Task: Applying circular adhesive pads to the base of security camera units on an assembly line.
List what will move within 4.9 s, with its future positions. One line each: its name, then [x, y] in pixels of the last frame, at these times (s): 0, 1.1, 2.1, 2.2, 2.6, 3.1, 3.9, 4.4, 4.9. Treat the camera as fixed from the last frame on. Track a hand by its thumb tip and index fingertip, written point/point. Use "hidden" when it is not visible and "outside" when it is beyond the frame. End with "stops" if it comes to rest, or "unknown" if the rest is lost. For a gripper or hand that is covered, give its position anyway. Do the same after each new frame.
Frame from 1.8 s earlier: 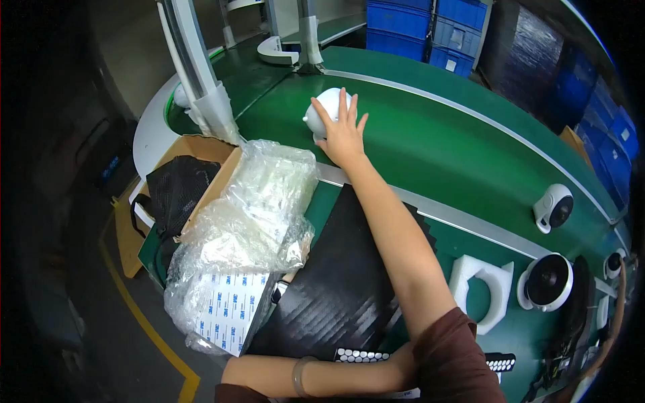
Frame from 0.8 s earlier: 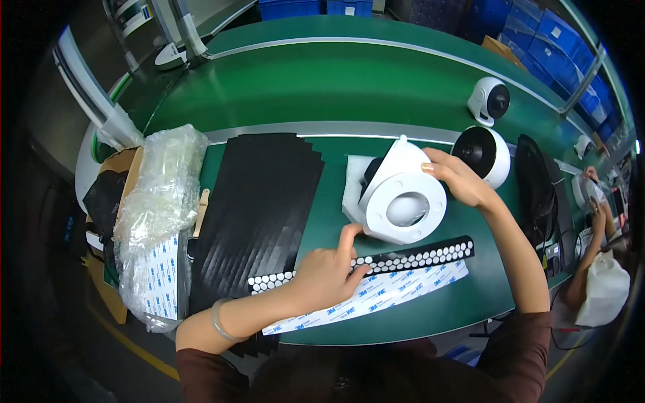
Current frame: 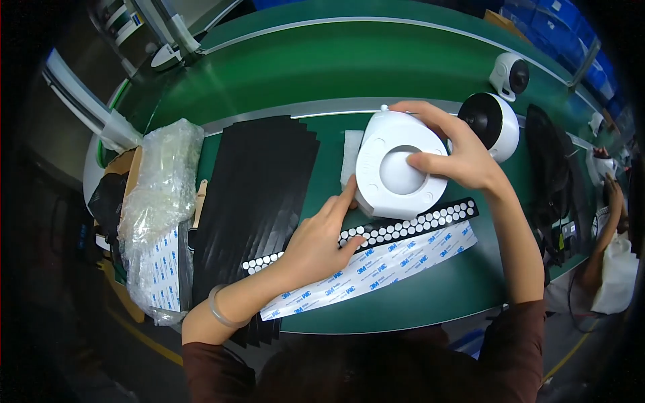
black strip of round pads with 3M backing: [365, 238] [397, 255] [394, 271] [394, 269] [391, 267] [384, 258] [380, 256] [392, 271] [381, 267]
small round black pad: hidden hidden hidden hidden [410, 263] [446, 152] [440, 155] stops
left hand: [359, 240]/[349, 177] [395, 254]/[394, 250] [394, 269]/[393, 267] [393, 266]/[392, 265] [389, 264]/[389, 263] [379, 257]/[367, 233] [380, 253]/[370, 230] [375, 269]/[387, 249] [375, 273]/[385, 253]
right hand: [413, 163]/[391, 112] [415, 248]/[417, 240] [417, 262]/[421, 253] [416, 263]/[421, 253] [423, 262]/[425, 252] [454, 145]/[452, 146] [445, 151]/[448, 151] [450, 240]/[454, 226] [415, 256]/[411, 244]

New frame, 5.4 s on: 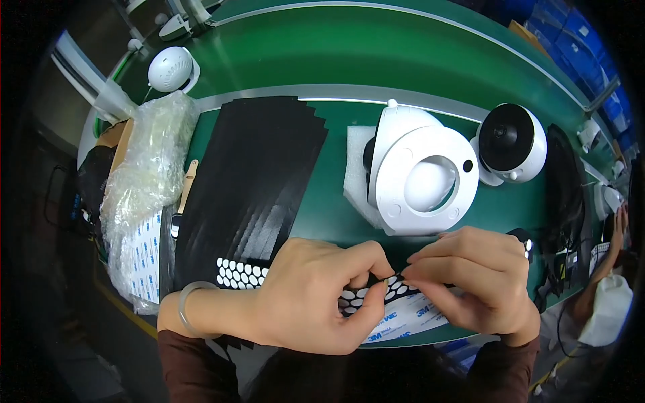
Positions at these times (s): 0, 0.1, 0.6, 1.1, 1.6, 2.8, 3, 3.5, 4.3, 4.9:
black strip of round pads with 3M backing: [383, 289] [384, 292] [375, 272] [364, 270] [361, 271] [363, 281] [361, 280] [363, 282] [350, 269] [343, 270]
small round black pad: [399, 275] [401, 277] [459, 190] [421, 159] [415, 160] [403, 152] stops
small round black pad: hidden hidden hidden hidden hidden hidden hidden [395, 267] [407, 210] [402, 207]
left hand: [372, 287]/[379, 278] [373, 287]/[382, 280] [371, 268]/[368, 218] [373, 265]/[372, 215] [370, 266]/[370, 222] [374, 274]/[377, 269] [372, 275]/[375, 270] [372, 274]/[375, 271] [373, 258]/[370, 221] [374, 261]/[369, 212]
right hand: [420, 283]/[420, 272] [422, 280]/[422, 269] [473, 201]/[482, 188] [430, 152]/[433, 151] [418, 151]/[429, 130] [417, 278]/[418, 265] [416, 279]/[413, 267] [416, 272]/[415, 264] [425, 211]/[423, 204] [415, 204]/[418, 202]

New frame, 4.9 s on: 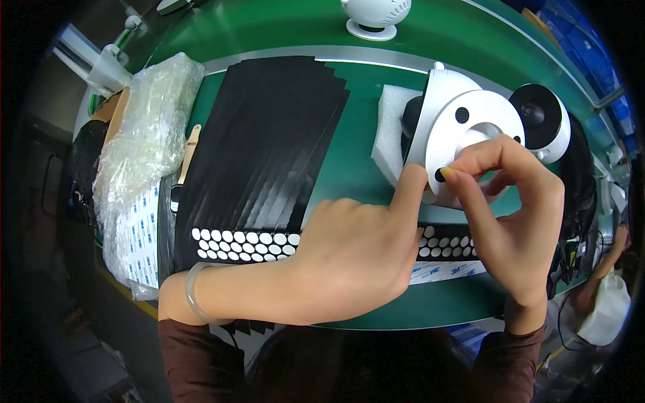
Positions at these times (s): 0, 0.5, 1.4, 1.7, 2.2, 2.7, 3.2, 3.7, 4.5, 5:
black strip of round pads with 3M backing: [373, 245] [385, 263] [395, 269] [393, 268] [392, 268] [392, 268] [391, 265] [396, 265] [392, 249] [391, 284]
small round black pad: hidden hidden hidden hidden hidden hidden hidden [436, 254] [492, 194] [477, 258]
left hand: [407, 234]/[405, 179] [404, 257]/[413, 249] [402, 257]/[408, 256] [403, 256]/[407, 256] [404, 256]/[408, 256] [404, 254]/[408, 254] [406, 247]/[413, 250] [414, 253]/[418, 252] [400, 237]/[404, 225] [422, 269]/[414, 260]
right hand: [459, 172]/[463, 170] [474, 264]/[480, 241] [448, 268]/[452, 253] [447, 267]/[451, 249] [446, 259]/[451, 250] [445, 260]/[449, 250] [448, 258]/[452, 248] [452, 262]/[458, 249] [499, 192]/[499, 188] [487, 257]/[491, 249]

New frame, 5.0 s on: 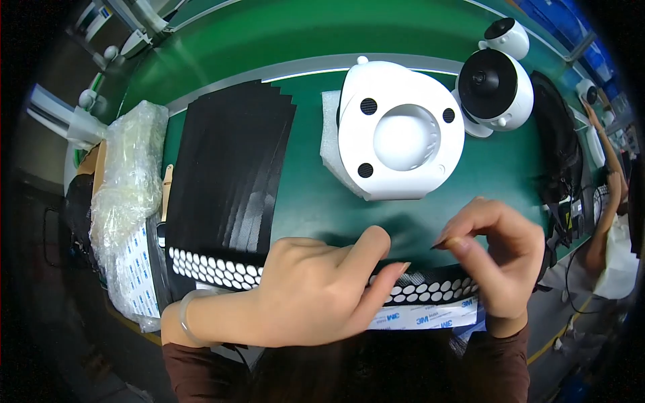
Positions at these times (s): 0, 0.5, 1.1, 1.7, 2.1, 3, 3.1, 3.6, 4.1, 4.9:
black strip of round pads with 3M backing: [353, 284] [348, 284] [356, 288] [355, 288] [356, 290] [350, 287] [352, 291] [320, 278] [332, 267] [332, 267]
small round black pad: [438, 245] [413, 255] [404, 256] [402, 255] [402, 250] [401, 231] [409, 236] [421, 272] [406, 243] [464, 190]
left hand: [384, 265]/[371, 257] [393, 268]/[396, 251] [389, 270]/[393, 261] [389, 268]/[391, 262] [385, 261]/[385, 256] [377, 237]/[386, 234] [380, 243]/[393, 237] [387, 267]/[396, 242] [377, 248]/[386, 226] [377, 236]/[366, 230]
right hand: [451, 242]/[453, 233] [432, 270]/[425, 253] [433, 276]/[425, 251] [420, 258]/[421, 250] [424, 250]/[427, 235] [469, 229]/[473, 229] [469, 226]/[461, 202] [428, 258]/[421, 268] [423, 244]/[422, 237] [468, 192]/[468, 189]

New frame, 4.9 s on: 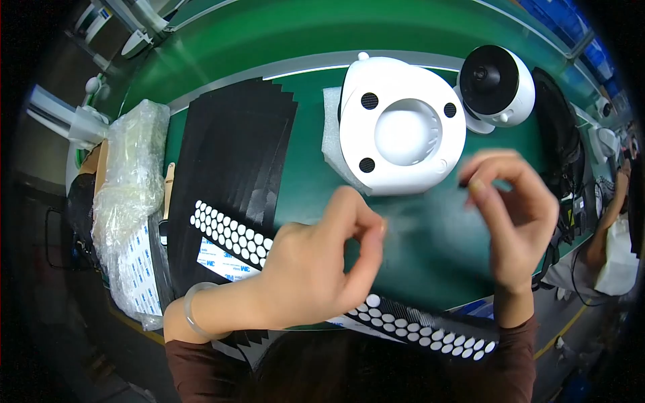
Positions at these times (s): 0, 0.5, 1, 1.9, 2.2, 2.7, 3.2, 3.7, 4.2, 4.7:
white camera unit with ring base: [401, 126] [402, 126] [403, 126] outside outside [478, 12] stops
black strip of round pads with 3M backing: [336, 286] [336, 286] [336, 286] [305, 245] [306, 237] [311, 241] [351, 238] [367, 220] [361, 235] [357, 236]
small round black pad: [464, 184] [444, 168] [439, 170] hidden hidden hidden hidden hidden hidden hidden
left hand: [377, 231]/[366, 225] [377, 204]/[349, 183] [378, 202]/[353, 186] [391, 223]/[367, 230] [399, 233]/[371, 240] [383, 262]/[358, 249] [401, 240]/[385, 228] [387, 208]/[383, 202] [384, 231]/[382, 227] [381, 231]/[379, 230]
right hand: [468, 187]/[468, 184] [451, 168]/[454, 165] [446, 167]/[461, 159] [311, 1]/outside [356, 25]/[344, 24] [356, 71]/[352, 64] [447, 233]/[444, 217] [415, 204]/[416, 196] [412, 219]/[414, 213] [412, 226]/[412, 214]

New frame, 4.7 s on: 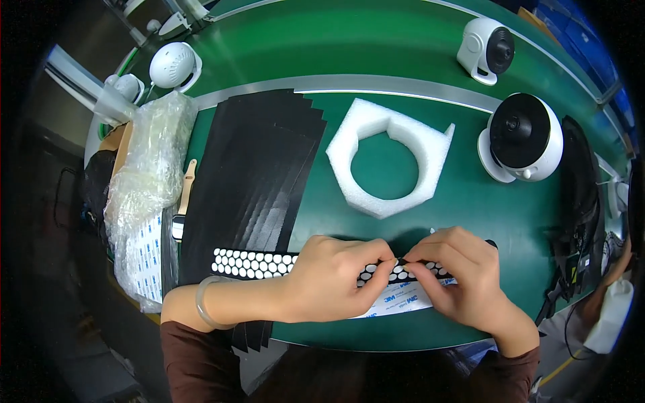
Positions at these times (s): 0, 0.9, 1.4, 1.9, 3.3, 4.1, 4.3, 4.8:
white camera unit with ring base: [174, 66] [174, 66] [174, 66] [220, 35] [384, 156] [388, 154] [388, 153] [396, 162]
black strip of round pads with 3M backing: [361, 271] [358, 259] [338, 260] [349, 271] [340, 274] [318, 268] [318, 268] [337, 280]
small round black pad: [401, 262] hidden hidden hidden [376, 208] [370, 205] stops
left hand: [386, 267]/[384, 265] [386, 254]/[384, 250] [400, 263]/[398, 252] [407, 274]/[412, 265] [387, 258]/[363, 265] [370, 237]/[362, 207] [369, 237]/[361, 210] [382, 271]/[359, 253]
right hand: [416, 267]/[418, 257] [446, 232]/[449, 209] [229, 74]/[212, 14] [219, 41]/outside [397, 215]/[394, 208] [389, 199]/[390, 198] [387, 201]/[391, 201] [427, 262]/[432, 232]

